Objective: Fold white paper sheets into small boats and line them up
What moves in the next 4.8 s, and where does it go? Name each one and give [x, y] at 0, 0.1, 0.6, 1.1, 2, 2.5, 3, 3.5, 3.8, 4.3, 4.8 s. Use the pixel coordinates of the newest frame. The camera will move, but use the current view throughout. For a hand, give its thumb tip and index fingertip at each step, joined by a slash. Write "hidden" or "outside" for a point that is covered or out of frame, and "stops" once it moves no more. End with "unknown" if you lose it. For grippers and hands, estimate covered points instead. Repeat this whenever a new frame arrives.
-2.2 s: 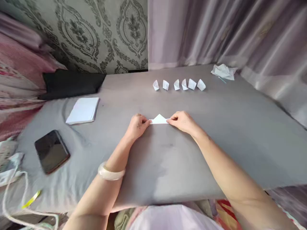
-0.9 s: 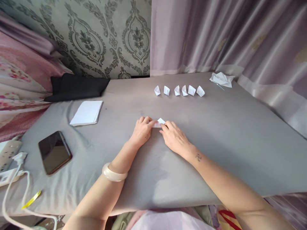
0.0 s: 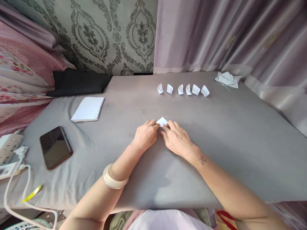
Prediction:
white folded paper: [162, 123] [162, 123] [164, 123] [159, 114] [164, 124] [165, 118] [165, 114] [164, 115] [164, 116] [167, 117] [167, 120]
left hand: [155, 129]/[159, 128] [156, 129]/[159, 129] [161, 125]/[160, 126] [155, 114]/[156, 118] [162, 117]/[163, 118] [162, 117]/[164, 116] [163, 117]/[165, 114] [163, 117]/[165, 114] [165, 119]/[166, 115] [167, 120]/[168, 116] [168, 122]/[169, 115]
right hand: [163, 132]/[163, 126] [166, 131]/[166, 128] [179, 122]/[174, 121] [169, 119]/[168, 114] [163, 126]/[168, 131] [170, 122]/[168, 118] [167, 124]/[163, 113] [167, 123]/[162, 112] [167, 120]/[163, 118] [169, 118]/[166, 120] [169, 118]/[166, 121]

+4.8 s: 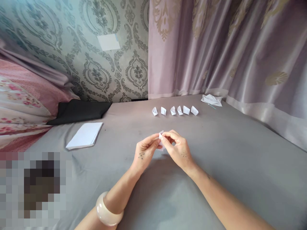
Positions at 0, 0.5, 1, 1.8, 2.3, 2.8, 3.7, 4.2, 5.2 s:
white folded paper: [161, 139] [160, 147] [158, 148] [160, 152] [159, 154] [157, 154] [162, 154] [164, 155] [165, 135]
left hand: [162, 141]/[163, 134] [160, 139]/[162, 138] [155, 135]/[158, 137] [157, 139]/[156, 143] [156, 139]/[156, 143] [156, 139]/[156, 142] [161, 138]/[159, 143] [162, 140]/[159, 144] [164, 145]/[164, 148]
right hand: [162, 136]/[160, 141] [163, 139]/[160, 142] [160, 138]/[158, 139] [158, 140]/[158, 141] [159, 142]/[157, 141] [162, 147]/[154, 142] [160, 141]/[157, 145] [159, 143]/[160, 147] [178, 130]/[168, 141]

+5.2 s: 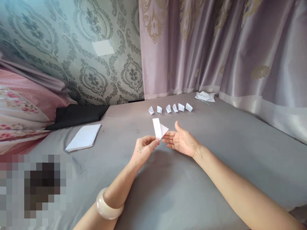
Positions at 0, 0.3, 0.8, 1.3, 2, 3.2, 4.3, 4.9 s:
white folded paper: [160, 130] [165, 131] [168, 135] [168, 135] [159, 138] [164, 144] stops
left hand: [159, 139]/[160, 142] [165, 143]/[166, 146] [164, 145]/[164, 148] [164, 143]/[163, 149] [157, 136]/[158, 135] [159, 137]/[162, 137] [156, 135]/[158, 137] [155, 134]/[157, 137]
right hand: [172, 124]/[163, 135] [161, 139]/[157, 139] [168, 132]/[166, 133] [166, 132]/[166, 135] [163, 138]/[163, 134] [164, 137]/[161, 137] [168, 143]/[160, 142] [166, 137]/[161, 137]

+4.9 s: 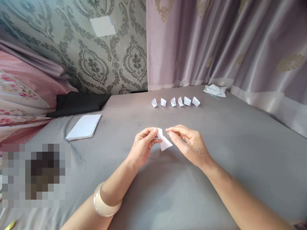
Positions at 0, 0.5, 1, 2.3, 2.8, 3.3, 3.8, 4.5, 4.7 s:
white folded paper: [164, 141] [165, 144] [164, 141] [161, 145] [162, 145] [157, 145] [163, 140] [170, 130] [170, 130]
left hand: [157, 130]/[160, 133] [162, 133]/[163, 135] [162, 133]/[163, 132] [157, 133]/[157, 136] [159, 126]/[158, 132] [158, 128]/[155, 135] [158, 126]/[160, 134] [168, 138]/[163, 136] [167, 136]/[164, 140]
right hand: [170, 135]/[165, 134] [167, 135]/[166, 134] [167, 137]/[160, 131] [158, 134]/[160, 136] [159, 133]/[160, 132] [156, 134]/[156, 139] [163, 129]/[164, 135] [174, 121]/[173, 126] [176, 121]/[174, 125]

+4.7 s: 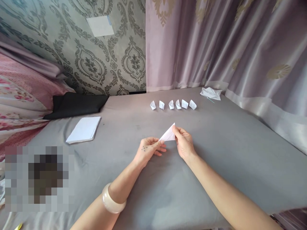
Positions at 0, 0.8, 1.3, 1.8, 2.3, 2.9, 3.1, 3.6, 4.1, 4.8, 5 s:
white folded paper: [169, 135] [168, 139] [167, 139] [164, 144] [165, 143] [158, 135] [157, 135] [153, 137] [155, 141] [162, 147] [164, 146]
left hand: [166, 141]/[163, 144] [166, 142]/[166, 147] [165, 141]/[167, 145] [162, 139]/[165, 142] [165, 144]/[167, 141] [154, 140]/[155, 138] [154, 140]/[154, 136] [151, 141]/[153, 129] [153, 140]/[156, 132] [162, 146]/[162, 134] [160, 146]/[164, 137]
right hand: [174, 126]/[172, 129] [170, 128]/[169, 129] [169, 128]/[169, 130] [167, 130]/[165, 134] [164, 134]/[162, 136] [161, 140]/[160, 139] [162, 140]/[162, 144] [160, 141]/[161, 148] [164, 141]/[159, 141] [165, 137]/[164, 142] [166, 137]/[165, 142]

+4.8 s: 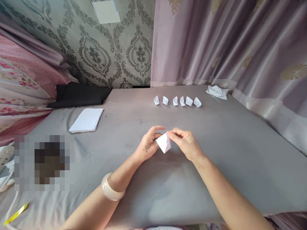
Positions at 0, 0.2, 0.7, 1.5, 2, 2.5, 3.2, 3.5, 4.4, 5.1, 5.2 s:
white folded paper: [164, 142] [166, 142] [163, 140] [162, 142] [165, 137] [165, 138] [164, 138] [162, 137] stops
left hand: [164, 141]/[164, 129] [162, 141]/[167, 133] [164, 135]/[165, 137] [164, 135]/[164, 140] [163, 136]/[162, 138] [165, 136]/[162, 140] [164, 135]/[160, 141] [159, 134]/[156, 143] [158, 143]/[160, 141] [157, 138]/[158, 141] [156, 137]/[157, 141]
right hand: [168, 132]/[167, 138] [169, 133]/[168, 138] [167, 133]/[164, 134] [163, 137]/[164, 140] [164, 139]/[162, 137] [163, 139]/[162, 139] [163, 136]/[162, 137] [163, 135]/[161, 137] [169, 143]/[160, 142] [166, 138]/[162, 138] [167, 137]/[164, 139]

